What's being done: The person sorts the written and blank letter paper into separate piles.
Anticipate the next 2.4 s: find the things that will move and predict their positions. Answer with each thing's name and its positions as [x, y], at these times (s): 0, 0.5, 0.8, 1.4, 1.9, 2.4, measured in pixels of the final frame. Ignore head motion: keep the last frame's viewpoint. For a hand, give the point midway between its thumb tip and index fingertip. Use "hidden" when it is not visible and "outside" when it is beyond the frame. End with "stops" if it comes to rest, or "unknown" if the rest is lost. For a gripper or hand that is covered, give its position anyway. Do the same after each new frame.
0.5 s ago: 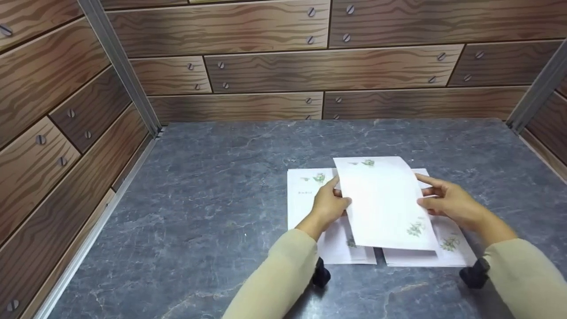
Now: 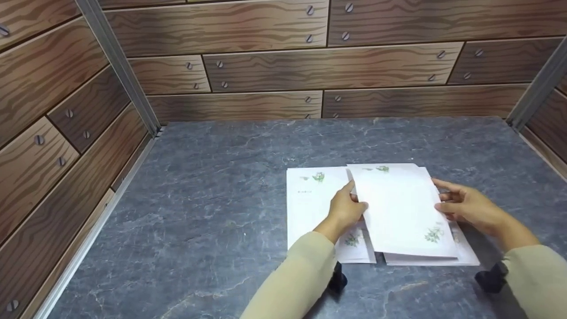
blank floral letter paper sheet: [401, 209] [411, 214] stops
left hand: [364, 195] [374, 198] [375, 200] [377, 205] [378, 202] [377, 197]
right hand: [436, 196] [445, 200] [448, 203] [450, 206] [452, 203] [458, 198]

